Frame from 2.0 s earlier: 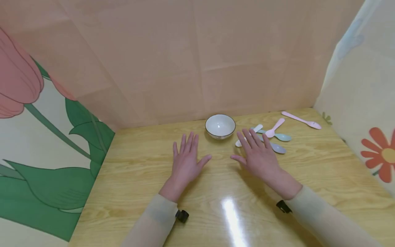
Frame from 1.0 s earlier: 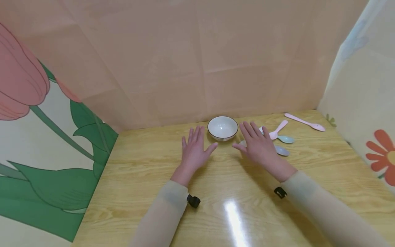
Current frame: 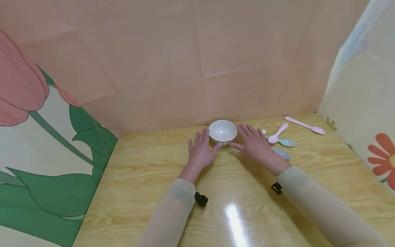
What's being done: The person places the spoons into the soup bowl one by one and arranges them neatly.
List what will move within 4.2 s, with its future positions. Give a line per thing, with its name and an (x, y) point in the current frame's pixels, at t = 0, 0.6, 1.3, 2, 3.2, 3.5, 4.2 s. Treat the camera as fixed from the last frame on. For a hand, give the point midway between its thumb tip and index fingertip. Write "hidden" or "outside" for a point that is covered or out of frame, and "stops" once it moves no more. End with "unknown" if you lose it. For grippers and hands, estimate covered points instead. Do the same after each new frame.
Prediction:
white bowl with dark rim: (223, 132) (222, 132) (219, 136) (216, 143) (215, 147) stops
right hand: (242, 135) (240, 137) (239, 143) (236, 151) (249, 146) (257, 139) (265, 131)

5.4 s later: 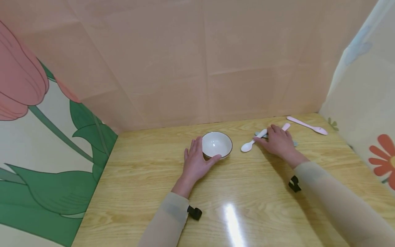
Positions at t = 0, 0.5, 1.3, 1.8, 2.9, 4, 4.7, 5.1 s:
white plastic spoon: (254, 140) (254, 141) (253, 141) (250, 142) (247, 138) (235, 128) (219, 133) (215, 137)
right hand: (269, 133) (267, 134) (265, 135) (256, 138) (253, 138) (241, 127) (227, 132) (223, 136)

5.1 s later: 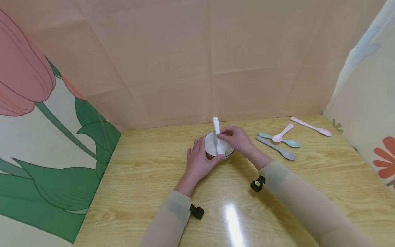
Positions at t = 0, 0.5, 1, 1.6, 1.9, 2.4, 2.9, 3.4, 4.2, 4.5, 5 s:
right hand: (226, 135) (224, 136) (224, 136) (225, 135) (229, 132) (240, 128) (258, 124) (280, 120) (304, 114) (308, 116) (309, 121)

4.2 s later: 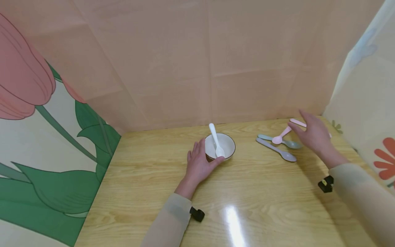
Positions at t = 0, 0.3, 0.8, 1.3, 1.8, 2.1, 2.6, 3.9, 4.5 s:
pink plastic spoon: (305, 126) (305, 126) (305, 126) (307, 126) (307, 126) (307, 130) (306, 134) (307, 133) (299, 129)
right hand: (303, 115) (307, 117) (308, 122) (310, 126) (309, 128) (311, 128) (311, 132) (314, 129) (305, 122)

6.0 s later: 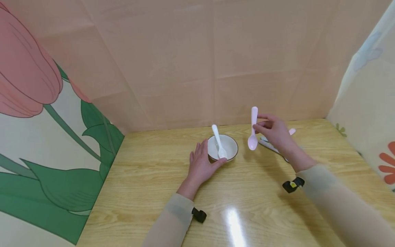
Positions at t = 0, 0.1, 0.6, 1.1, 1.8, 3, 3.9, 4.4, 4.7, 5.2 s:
pink plastic spoon: (254, 128) (249, 129) (231, 133) (223, 138) (221, 141) stops
right hand: (262, 121) (257, 122) (239, 125) (231, 130) (229, 132) (223, 138) (241, 129) (261, 126) (273, 125) (289, 123)

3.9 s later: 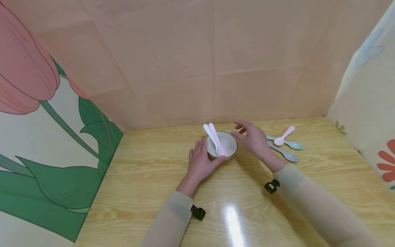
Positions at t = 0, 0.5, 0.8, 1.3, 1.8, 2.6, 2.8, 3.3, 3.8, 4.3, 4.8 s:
right hand: (240, 127) (261, 124) (273, 123) (289, 121) (296, 124) (301, 128) (302, 129) (298, 133) (299, 131) (301, 131) (297, 126)

